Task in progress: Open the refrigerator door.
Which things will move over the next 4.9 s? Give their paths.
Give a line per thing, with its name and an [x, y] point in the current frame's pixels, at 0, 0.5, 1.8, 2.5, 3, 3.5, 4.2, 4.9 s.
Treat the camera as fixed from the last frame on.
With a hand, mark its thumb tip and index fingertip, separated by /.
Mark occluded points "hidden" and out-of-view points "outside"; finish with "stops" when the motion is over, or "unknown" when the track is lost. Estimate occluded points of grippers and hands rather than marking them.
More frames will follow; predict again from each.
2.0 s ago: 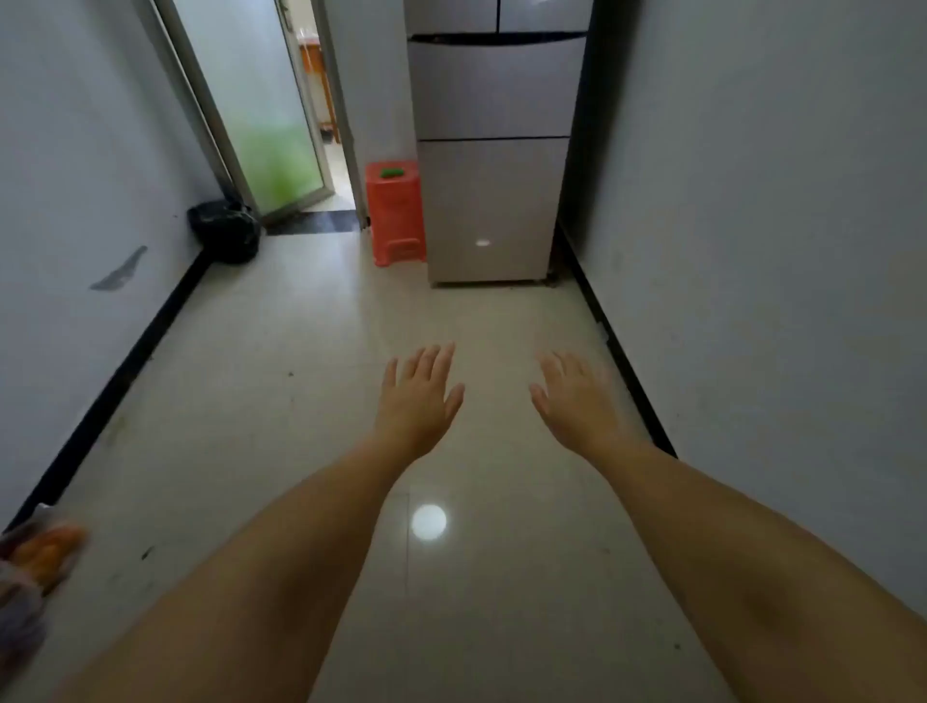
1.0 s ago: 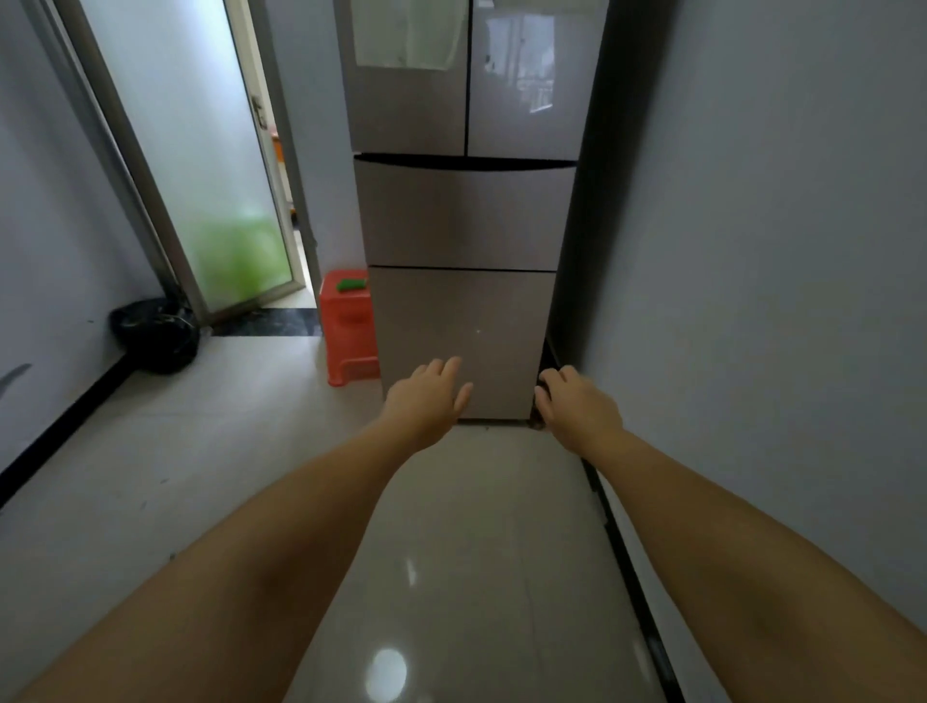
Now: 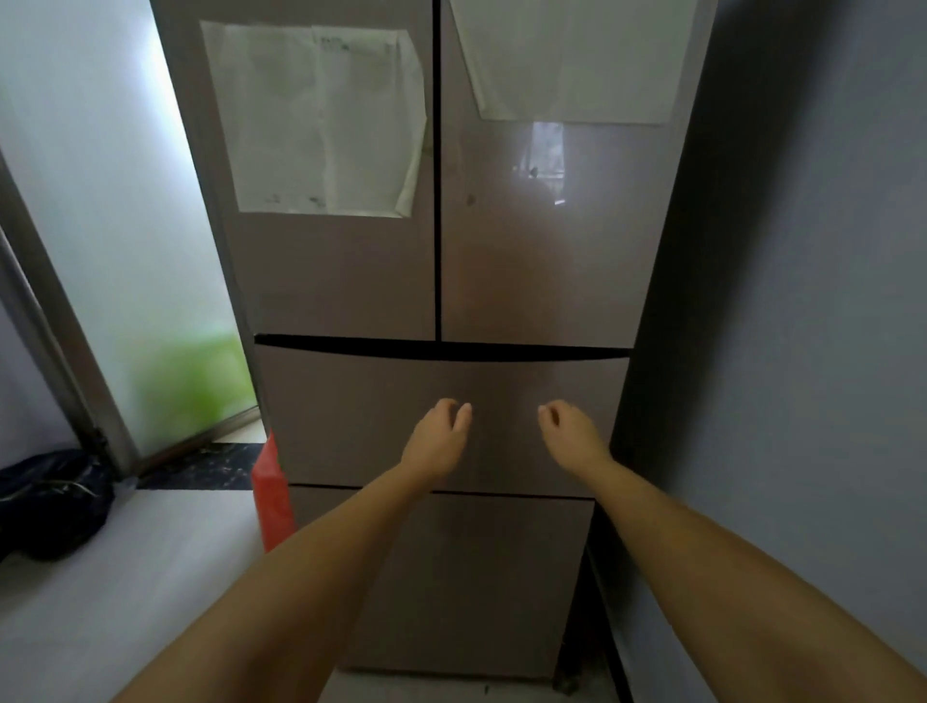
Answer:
right-hinged upper refrigerator door: [558, 167] [552, 192] [761, 146] [774, 140] [759, 185] [759, 185] [759, 185] hidden
left-hinged upper refrigerator door: [319, 167] [319, 167] [319, 167] [319, 167] [319, 167] [316, 152] [286, 183] [77, 119]
left hand: [466, 404]/[457, 402] [450, 316]/[471, 334] [783, 319]/[774, 314] [850, 319]/[825, 286] [491, 357]/[504, 369] [375, 318]/[400, 331] [279, 359]/[300, 360] [29, 270]/outside
right hand: [541, 404]/[538, 415] [542, 316]/[527, 333] [797, 373]/[860, 312] [865, 382]/[891, 325] [658, 380]/[733, 383] [416, 275]/[424, 264] [381, 320]/[376, 284] [133, 345]/[113, 311]

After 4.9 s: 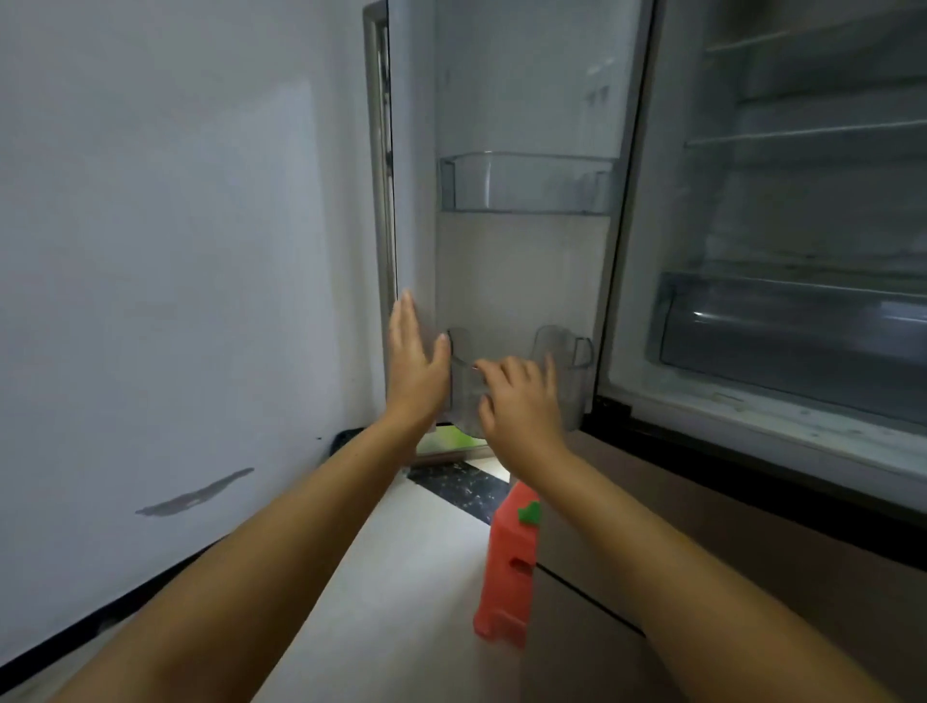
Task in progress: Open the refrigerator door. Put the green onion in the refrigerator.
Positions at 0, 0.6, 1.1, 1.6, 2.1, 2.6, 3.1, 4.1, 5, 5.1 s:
left-hinged upper refrigerator door: [514, 217] [496, 237] [471, 356] stops
left hand: [442, 333]/[405, 290] [407, 372]/[387, 325] outside unknown
right hand: [484, 408]/[479, 374] [473, 405]/[445, 338] outside outside outside outside outside outside outside outside

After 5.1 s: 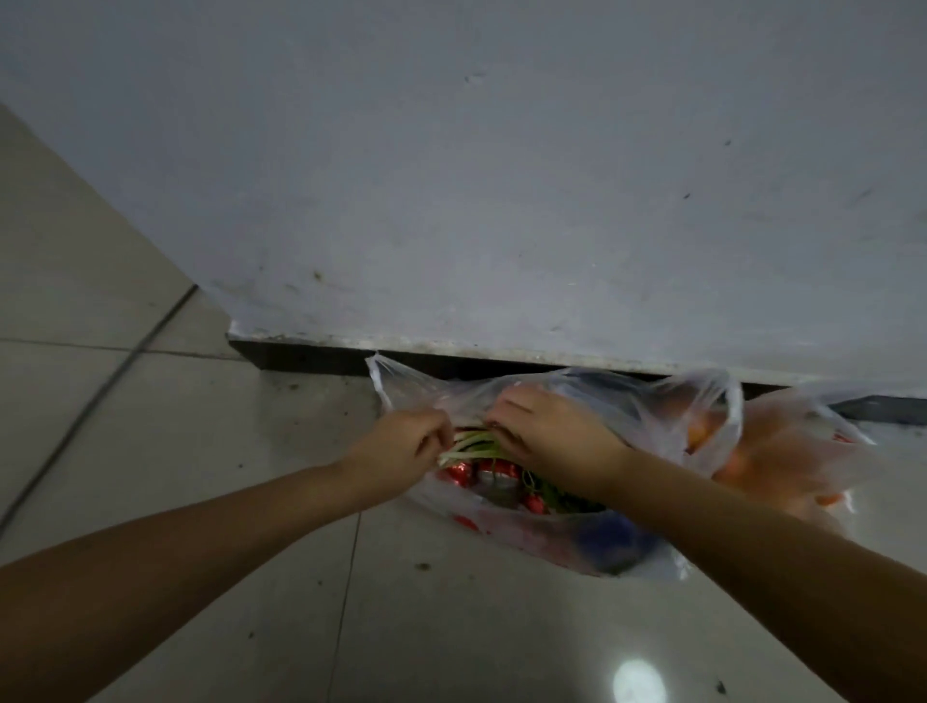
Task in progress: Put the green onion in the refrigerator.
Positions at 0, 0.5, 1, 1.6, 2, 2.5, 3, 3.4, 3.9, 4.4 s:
green onion stalks with white bulbs: [475, 451] [475, 451] [489, 420] [508, 439] [526, 444] hidden hidden hidden hidden hidden
bunch of leafy cilantro with roots: [539, 484] [544, 458] [555, 465] [561, 456] [667, 442] hidden hidden hidden hidden hidden
left hand: [438, 428]/[449, 435] [478, 500]/[497, 489] [497, 436]/[502, 409] [519, 433]/[525, 416] [519, 379]/[509, 394] unknown
right hand: [491, 427]/[490, 422] [480, 464]/[479, 411] [515, 430]/[522, 412] [519, 422]/[511, 410] [617, 345]/[651, 371] unknown

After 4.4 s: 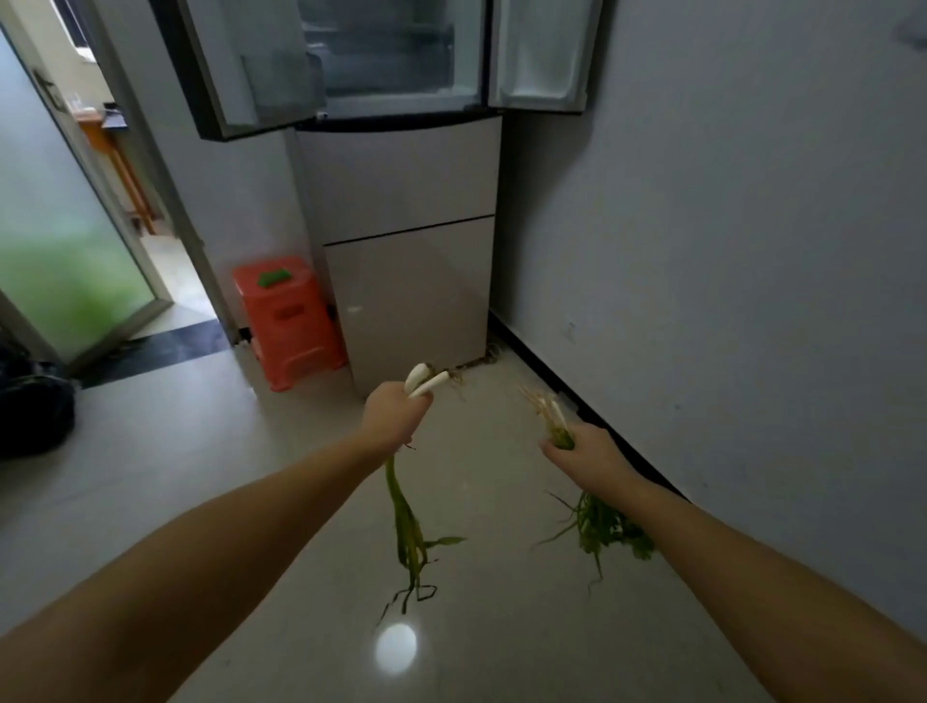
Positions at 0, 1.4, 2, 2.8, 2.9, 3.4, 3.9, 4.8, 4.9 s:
green onion stalks with white bulbs: [397, 496] [410, 137] [388, 48] [357, 42] [357, 42] [364, 35] outside outside [355, 11]
bunch of leafy cilantro with roots: [594, 490] [464, 131] [408, 0] [339, 22] [339, 24] [359, 16] stops
left hand: [424, 395]/[422, 408] [407, 88]/[409, 93] outside outside/[327, 5] outside/[328, 5] outside outside outside/[311, 9] [319, 7]/[309, 21]
right hand: [542, 441]/[566, 457] [438, 102]/[450, 105] outside [318, 26]/[318, 20] [316, 27]/[320, 23] outside outside [382, 11]/[384, 14] [383, 29]/[387, 32]

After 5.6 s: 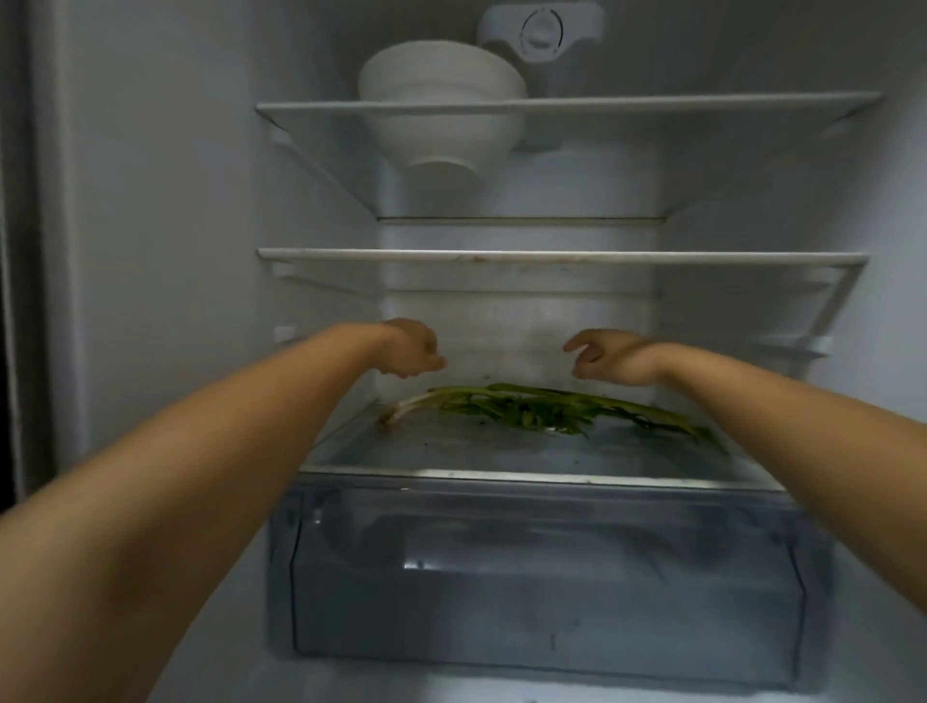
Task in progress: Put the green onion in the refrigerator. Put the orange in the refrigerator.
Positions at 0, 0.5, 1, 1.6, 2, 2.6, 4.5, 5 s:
left hand: [448, 357]/[427, 360] [467, 437]/[459, 421] outside unknown
right hand: [570, 368]/[562, 349] [606, 448]/[599, 392] outside unknown

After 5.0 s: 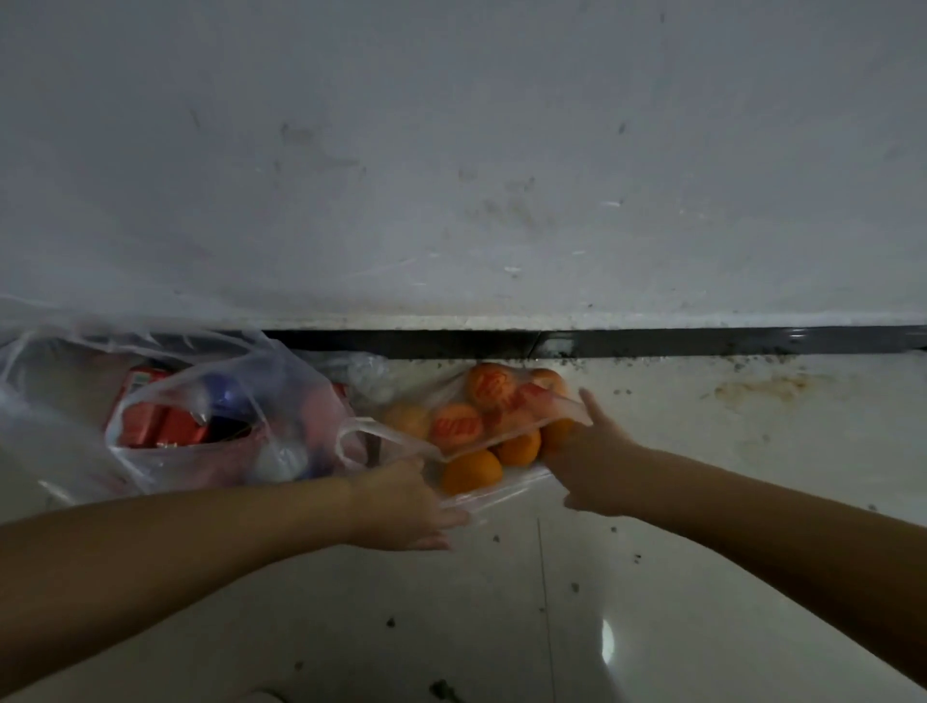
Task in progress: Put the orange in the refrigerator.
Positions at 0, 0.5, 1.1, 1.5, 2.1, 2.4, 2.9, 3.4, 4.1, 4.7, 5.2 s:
yellowish orange: [407, 425] [407, 425] [407, 425] [429, 448] [425, 456] [423, 478] [431, 453] [437, 481] hidden hidden hidden
deep-colored orange: [471, 475] [471, 475] [471, 475] [471, 475] [471, 475] [460, 520] [466, 493] [603, 409] hidden hidden hidden
small clear plastic bag of oranges: [478, 432] [479, 429] [494, 437] [497, 443] [507, 454] [507, 454] [507, 454] [507, 454] [507, 454] [507, 454] hidden
right hand: [556, 467]/[527, 432] [540, 437]/[517, 370] [527, 366]/[533, 372] [532, 450]/[510, 416] [476, 435]/[466, 438] [463, 494]/[486, 502] [476, 506]/[472, 441] [519, 528]/[532, 421] unknown

